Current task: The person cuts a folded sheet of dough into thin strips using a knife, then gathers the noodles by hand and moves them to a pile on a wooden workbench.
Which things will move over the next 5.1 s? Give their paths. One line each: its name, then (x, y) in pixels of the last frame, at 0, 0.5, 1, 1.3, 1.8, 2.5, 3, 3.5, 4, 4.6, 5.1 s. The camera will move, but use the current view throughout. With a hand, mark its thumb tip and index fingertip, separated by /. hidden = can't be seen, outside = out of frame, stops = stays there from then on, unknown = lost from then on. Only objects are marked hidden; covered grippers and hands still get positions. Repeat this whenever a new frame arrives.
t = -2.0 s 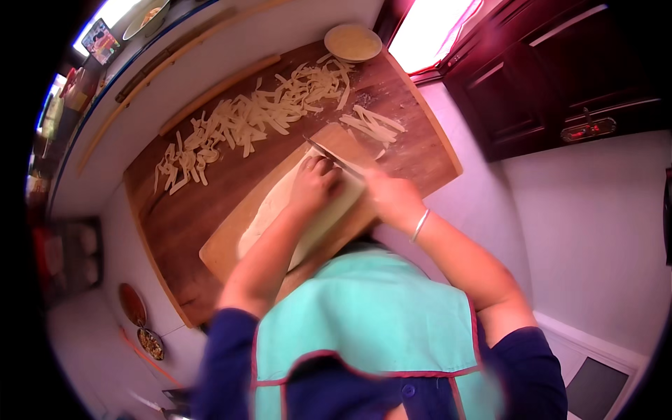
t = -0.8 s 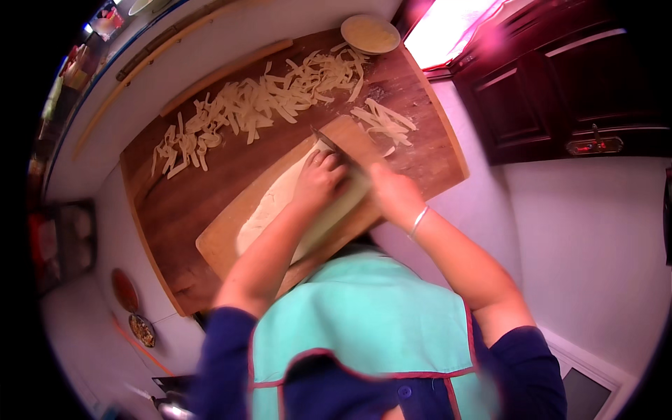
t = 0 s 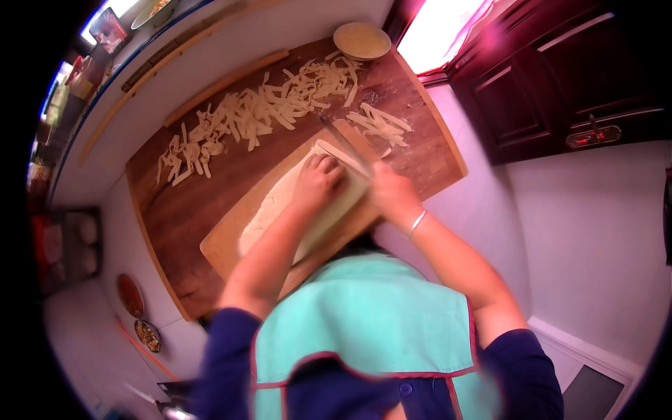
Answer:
kitchen cleaver: (344, 143) (343, 139) (337, 159) (330, 154) (329, 154) (335, 160) (333, 160) (400, 114) (437, 131) stops
bunch of cut noodles: (381, 125) (381, 125) (381, 125) (381, 125) (381, 125) (381, 125) (381, 125) (381, 125) (381, 125) (382, 125) (393, 116)
left hand: (340, 181)/(342, 168) (340, 181)/(342, 170) (339, 183)/(340, 172) (341, 184)/(341, 173) (341, 183)/(341, 173) (339, 185)/(340, 174) (338, 183)/(338, 173) (338, 180)/(336, 175) (373, 150)/(376, 143) (383, 150)/(385, 147) (368, 105)/(366, 92)
right hand: (377, 180)/(377, 175) (378, 160)/(376, 157) (378, 188)/(378, 185) (374, 186)/(373, 180) (370, 182)/(371, 178) (377, 191)/(376, 186) (376, 188)/(377, 183) (422, 154)/(426, 145) (448, 171)/(443, 150) (406, 141)/(402, 137) (396, 79)/(393, 77)

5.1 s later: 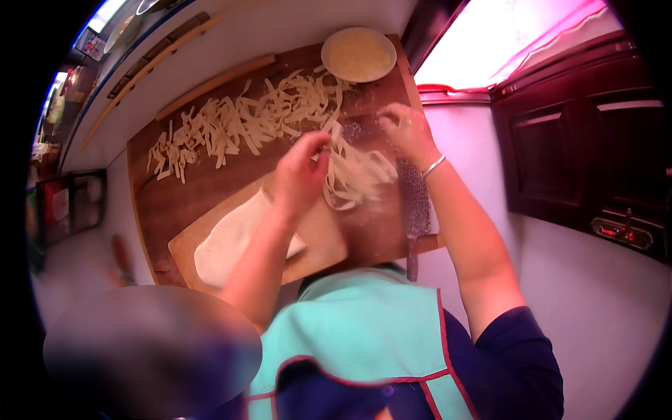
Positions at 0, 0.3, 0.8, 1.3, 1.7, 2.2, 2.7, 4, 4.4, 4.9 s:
kitchen cleaver: (417, 202) (417, 202) (417, 202) (417, 202) (417, 202) (417, 202) (417, 202) (356, 186) (313, 197) (312, 198)
folded dough sheet: (237, 237) (237, 237) (237, 237) (237, 237) (237, 237) (237, 237) (237, 237) (274, 230) (271, 233) (248, 228)
bunch of cut noodles: (357, 171) (351, 171) (351, 171) (339, 170) (357, 166) (284, 157) (151, 173) (157, 171) stops
left hand: (327, 154)/(327, 138) (334, 188)/(340, 173) (307, 167)/(301, 150) (338, 170)/(327, 164) (346, 174)/(327, 165) (279, 160)/(282, 148) (140, 191)/(136, 183) (279, 197)/(273, 183) (256, 209)/(250, 196) (305, 230)/(314, 219)
right hand: (383, 117)/(382, 112) (366, 68)/(366, 64) (363, 109)/(355, 102) (339, 176)/(340, 159) (377, 160)/(378, 146) (274, 163)/(276, 148) (174, 167)/(175, 141) (370, 238)/(375, 221) (338, 246)/(341, 239) (335, 239)/(339, 234)

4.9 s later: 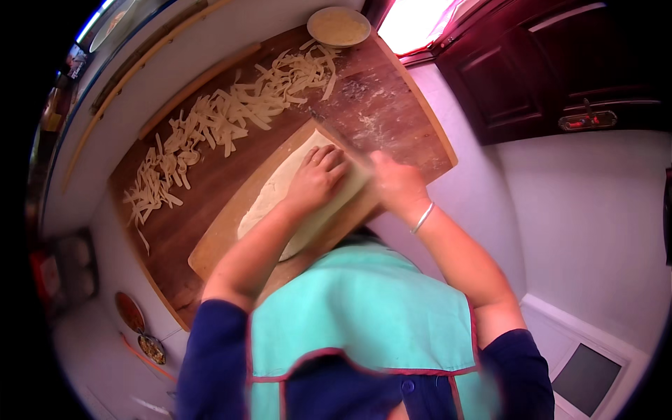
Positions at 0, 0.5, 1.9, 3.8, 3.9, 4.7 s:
kitchen cleaver: (342, 142) (340, 144) (338, 146) (341, 138) (340, 139) (374, 145)

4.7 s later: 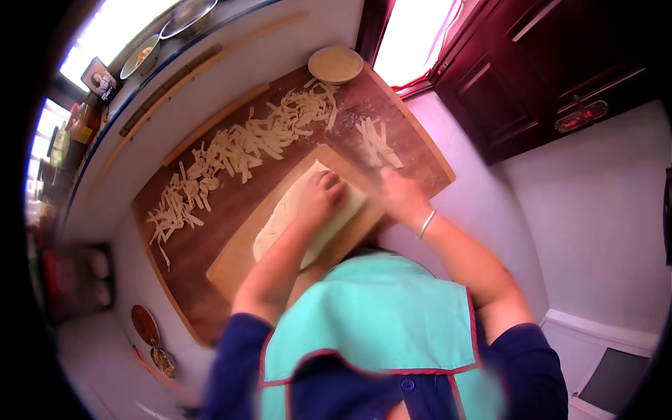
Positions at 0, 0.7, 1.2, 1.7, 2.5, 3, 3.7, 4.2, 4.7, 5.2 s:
kitchen cleaver: (370, 168) (351, 174) (352, 174) (338, 170) (338, 167) (333, 160) (337, 141) (330, 177) (332, 174) (334, 169)
right hand: (387, 186)/(386, 180) (382, 195)/(383, 188) (383, 195)/(381, 188) (374, 193)/(374, 188) (374, 194)/(373, 190) (366, 191)/(366, 187) (374, 167)/(373, 162) (368, 196)/(368, 192) (369, 197)/(369, 192) (372, 188)/(371, 183)

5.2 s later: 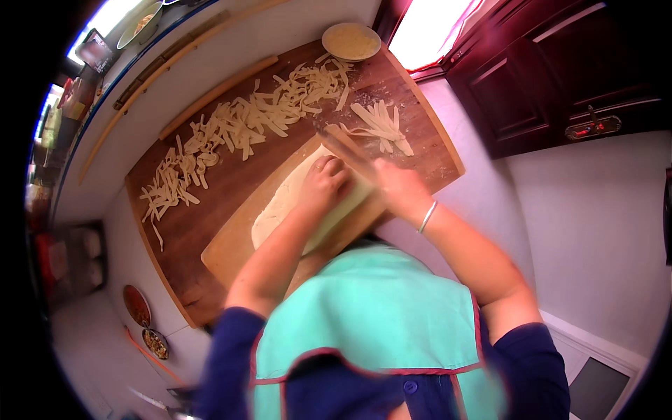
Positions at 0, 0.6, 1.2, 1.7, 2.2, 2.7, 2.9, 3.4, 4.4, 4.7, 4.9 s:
kitchen cleaver: (345, 152) (346, 149) (342, 147) (354, 127) (440, 110) (441, 129) (446, 132) stops
left hand: (348, 184)/(348, 174) (346, 185)/(348, 175) (347, 185)/(347, 176) (348, 185)/(349, 178) (341, 169)/(339, 158) (335, 143)/(332, 140) (353, 136)/(351, 135) (373, 140)/(370, 135) stops
right hand: (383, 176)/(383, 171) (378, 182)/(379, 177) (378, 175)/(378, 170) (383, 160)/(383, 152) (446, 154)/(442, 131) (427, 179)/(425, 164) (417, 160)/(416, 149) (372, 129)/(370, 130) (381, 133)/(375, 127) stops

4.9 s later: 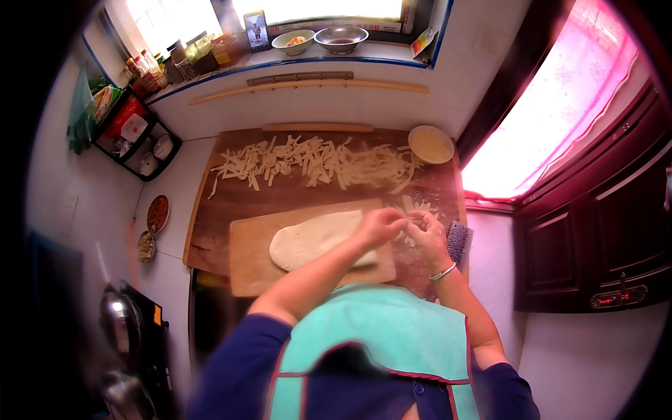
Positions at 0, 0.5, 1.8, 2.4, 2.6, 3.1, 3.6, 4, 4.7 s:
single dough strip: (407, 220) (404, 221) (406, 210) (412, 238) (417, 212) (426, 177) (450, 196) hidden hidden
left hand: (403, 221)/(402, 221) (398, 217)/(403, 220) (400, 193)/(404, 198) (390, 230)/(395, 226) (386, 202)/(387, 196) (378, 163)/(379, 159) (377, 171)/(378, 167) (403, 220)/(397, 211) (399, 212)/(389, 210)
right hand: (406, 224)/(407, 214) (408, 222)/(407, 219) (406, 229)/(402, 224) (437, 248)/(429, 240) (451, 224)/(445, 217) (469, 195)/(465, 188) (465, 192)/(460, 186) (438, 224)/(439, 217) (439, 209)/(443, 199)

